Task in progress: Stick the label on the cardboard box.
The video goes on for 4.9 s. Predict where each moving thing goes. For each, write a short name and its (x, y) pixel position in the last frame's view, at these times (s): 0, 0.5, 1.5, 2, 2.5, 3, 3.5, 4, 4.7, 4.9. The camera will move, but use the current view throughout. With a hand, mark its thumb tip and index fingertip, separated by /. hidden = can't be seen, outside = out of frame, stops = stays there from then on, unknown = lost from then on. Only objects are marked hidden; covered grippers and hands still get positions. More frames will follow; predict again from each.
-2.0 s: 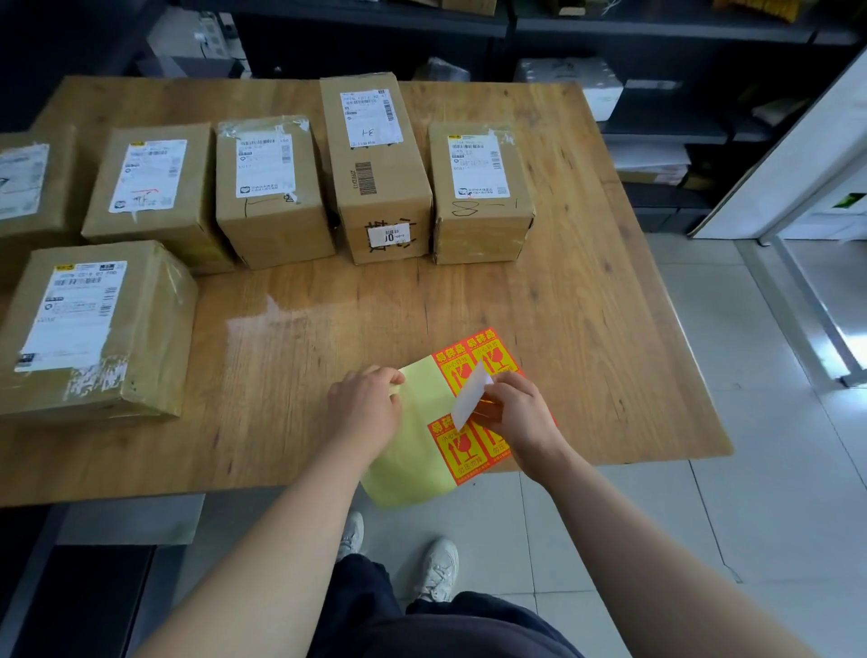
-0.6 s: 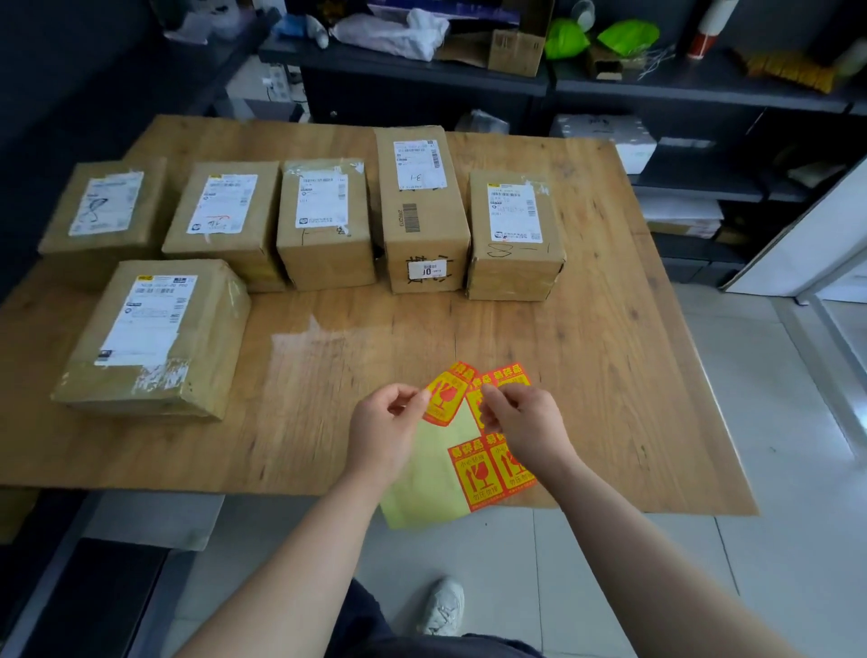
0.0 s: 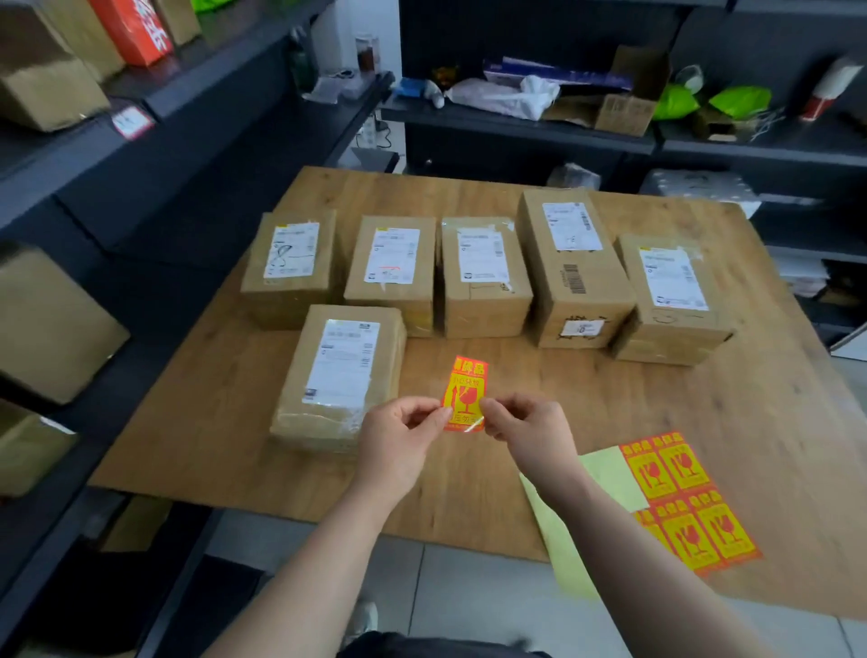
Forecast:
red and yellow fragile sticker: (465, 393) (332, 397) (365, 402) (365, 403) (365, 405) (366, 406) (363, 405) (354, 405) (364, 407) (354, 398)
left hand: (449, 410)/(447, 407) (312, 406)/(309, 408) (348, 399)/(333, 413) (349, 402)/(332, 414) (349, 406)/(334, 402) (343, 415)/(357, 387) (340, 402)/(353, 363) (330, 408)/(325, 353) (328, 417)/(297, 345) (314, 411)/(285, 340)
right hand: (481, 401)/(480, 422) (346, 402)/(343, 418) (379, 405)/(381, 419) (375, 406)/(379, 415) (374, 409)/(397, 399) (370, 410)/(377, 389) (368, 408)/(381, 366) (355, 412)/(370, 368) (365, 404)/(381, 402) (355, 395)/(369, 387)

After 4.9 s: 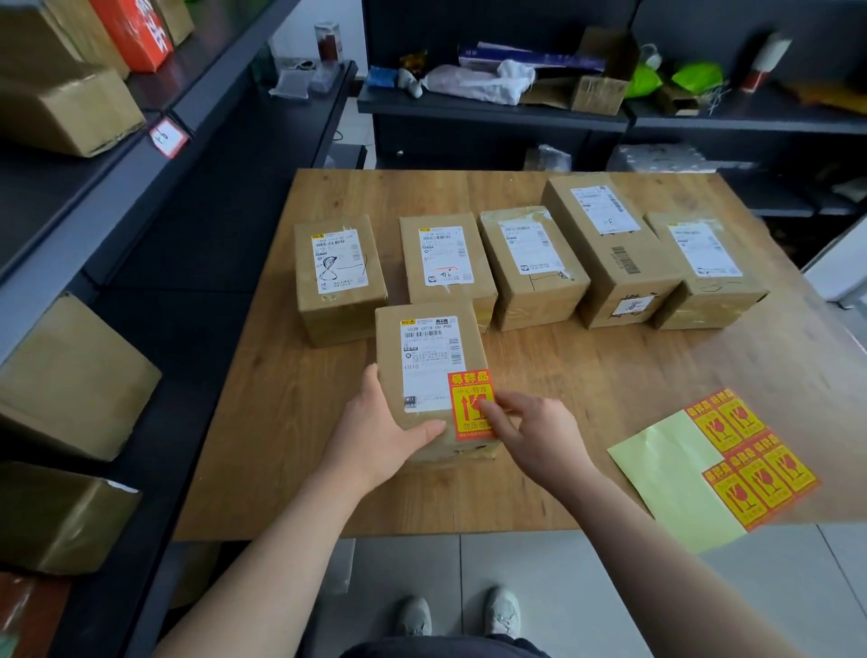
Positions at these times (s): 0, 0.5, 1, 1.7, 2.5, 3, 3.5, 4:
cardboard box with white shipping label: (432, 376) (441, 212) (445, 113) (437, 175) stops
cardboard box with black 8 scribble: (340, 275) (340, 275) (340, 275) (340, 275) (340, 275) (343, 294) (360, 383) (454, 408)
red and yellow fragile sticker: (473, 404) (485, 236) (475, 127) (458, 186) stops
left hand: (443, 423)/(385, 356) (442, 250)/(392, 189) (448, 134)/(406, 99) (434, 189)/(409, 163) (353, 262)/(327, 236) (333, 311)/(302, 285) (347, 426)/(316, 389) (439, 452)/(415, 411)
right hand: (479, 401)/(478, 391) (497, 230)/(492, 232) (482, 118)/(478, 137) (460, 182)/(467, 200) (388, 252)/(392, 235) (366, 299)/(374, 290) (383, 404)/(386, 380) (487, 449)/(501, 442)

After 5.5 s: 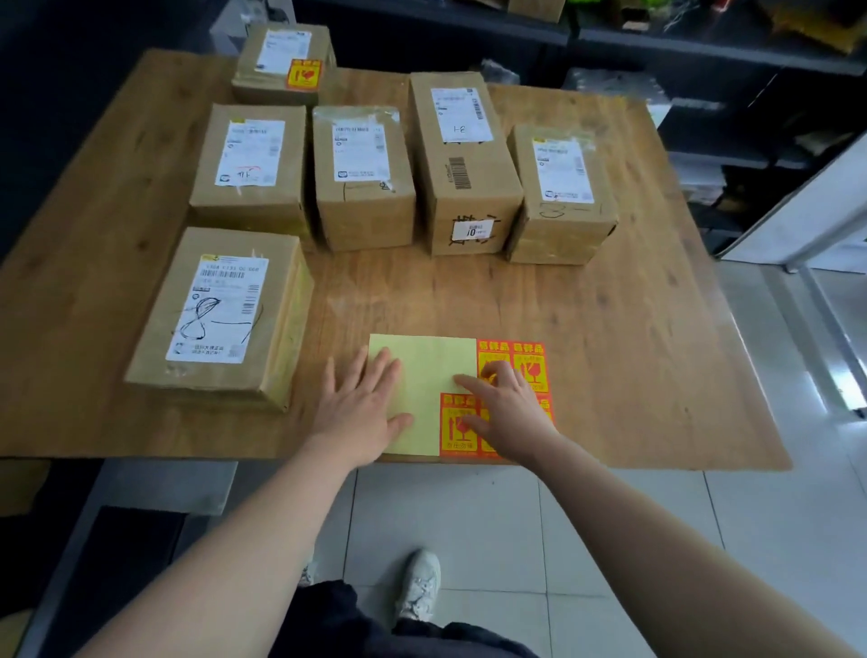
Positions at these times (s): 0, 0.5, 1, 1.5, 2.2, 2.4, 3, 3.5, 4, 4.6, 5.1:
yellow sheet of fragile stickers: (454, 397) (452, 397) (454, 396) (453, 397) (454, 409) (456, 426) (432, 400) (434, 375) (438, 369) (426, 374) (419, 358)
red and yellow fragile sticker: (459, 425) (460, 425) (459, 426) (459, 425) (454, 443) (449, 462) (440, 426) (456, 399) (459, 399) hidden hidden
left hand: (414, 406)/(398, 350) (411, 407)/(395, 351) (411, 409)/(395, 351) (411, 409)/(395, 351) (422, 467)/(396, 390) (390, 457)/(342, 417) (413, 446)/(414, 451) (442, 424)/(443, 418) (438, 422)/(439, 415) (444, 422)/(448, 414) (446, 414)/(450, 409)
right hand: (460, 411)/(457, 371) (450, 412)/(442, 383) (448, 413)/(438, 382) (451, 400)/(442, 389) (460, 418)/(461, 378) (453, 445)/(457, 402) (434, 455)/(440, 449) (449, 431)/(454, 430) (468, 423)/(464, 429) (465, 424)/(455, 431) (455, 426)/(454, 420)

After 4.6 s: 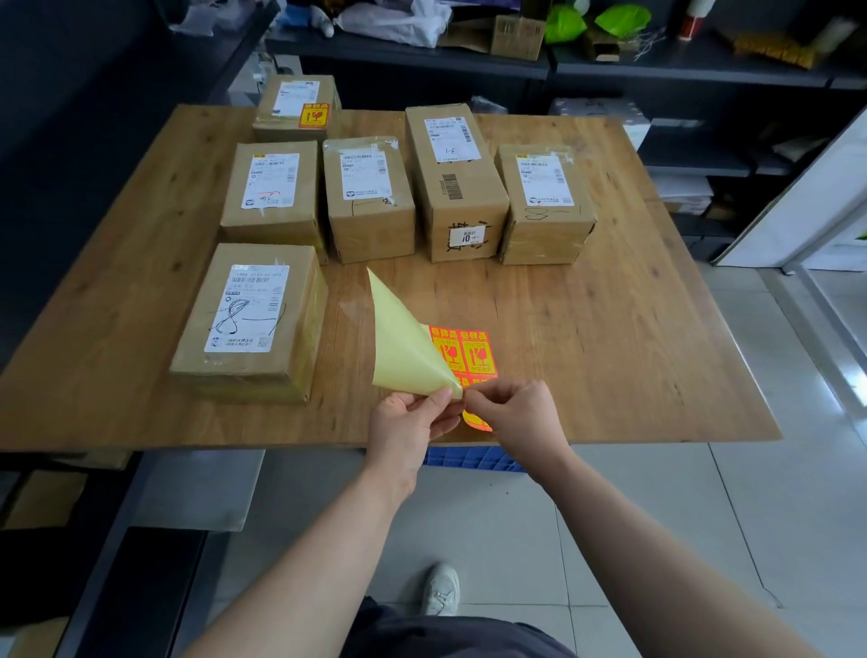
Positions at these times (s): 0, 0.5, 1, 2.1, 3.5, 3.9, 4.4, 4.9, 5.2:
yellow sheet of fragile stickers: (431, 355) (424, 341) (431, 347) (448, 376) stops
red and yellow fragile sticker: hidden hidden hidden (523, 354) (289, 329) (264, 330) (270, 339) stops
left hand: (449, 393)/(452, 387) (449, 385)/(453, 382) (452, 387)/(457, 386) (402, 395)/(403, 402) (270, 322)/(269, 320) (247, 329)/(242, 306) (254, 334)/(244, 313) stops
right hand: (466, 393)/(458, 399) (457, 393)/(456, 388) (476, 391)/(472, 396) (542, 352)/(533, 360) (316, 322)/(312, 341) (284, 328)/(285, 346) (292, 335)/(296, 352) stops

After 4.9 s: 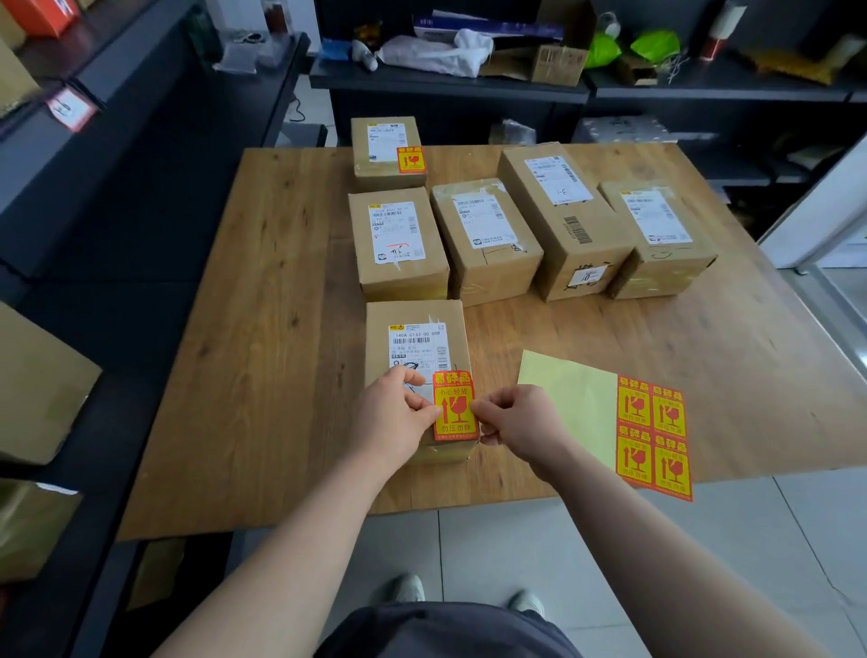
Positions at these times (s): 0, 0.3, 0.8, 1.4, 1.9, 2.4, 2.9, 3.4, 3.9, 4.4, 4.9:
cardboard box with black 8 scribble: (417, 366) (417, 366) (417, 366) (417, 366) (417, 366) (417, 366) (417, 366) (417, 366) (417, 366) (406, 402) (292, 272)
red and yellow fragile sticker: (454, 406) (456, 406) (455, 407) (454, 407) (452, 407) (453, 407) (450, 407) (452, 406) (446, 406) (444, 422) (332, 275)
left hand: (440, 402)/(424, 381) (443, 403)/(422, 380) (441, 410)/(439, 390) (434, 416)/(435, 380) (438, 424)/(425, 366) (438, 425)/(415, 362) (437, 414)/(427, 364) (439, 409)/(424, 363) (404, 418)/(379, 374) (402, 442)/(350, 408) (278, 295)/(226, 271)
right hand: (474, 398)/(476, 414) (474, 401)/(476, 415) (472, 401)/(481, 404) (470, 404)/(464, 365) (463, 409)/(472, 358) (459, 380)/(455, 339) (459, 415)/(457, 367) (462, 411)/(461, 362) (452, 444)/(431, 395) (454, 423)/(448, 420) (341, 270)/(339, 280)

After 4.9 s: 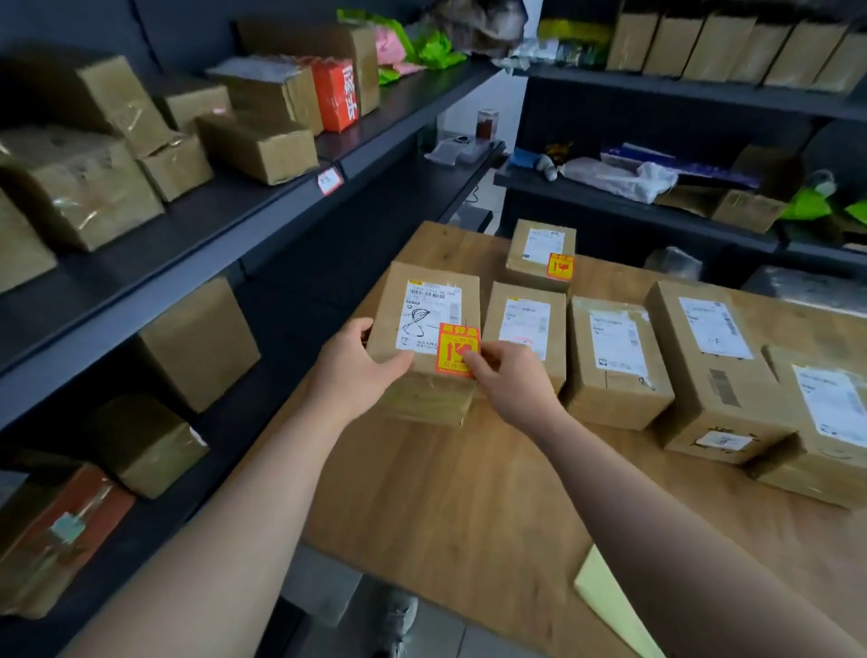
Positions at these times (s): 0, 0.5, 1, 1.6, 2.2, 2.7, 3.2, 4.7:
cardboard box with black 8 scribble: (427, 335) (461, 233) (468, 242) stops
cardboard box with red-marked label: (526, 330) (526, 330) (526, 330) (526, 330) (518, 341) (505, 424) (501, 459) (502, 455)
yellow sheet of fragile stickers: (612, 597) (612, 597) (612, 597) (612, 597) (612, 597) (612, 597) (612, 597) (689, 646)
red and yellow fragile sticker: (458, 350) (479, 238) (482, 247) stops
left hand: (410, 352)/(380, 320) (447, 233)/(428, 215) (455, 244)/(437, 229) (468, 231)/(463, 214) (504, 353)/(491, 312) (484, 448)/(463, 391) (475, 487)/(455, 433) (725, 586)/(705, 564)
right hand: (467, 349)/(462, 355) (482, 233)/(482, 248) (485, 243)/(485, 252) (493, 239)/(501, 229) (528, 356)/(539, 349) (522, 459)/(533, 429) (524, 504)/(538, 469) (775, 631)/(777, 602)

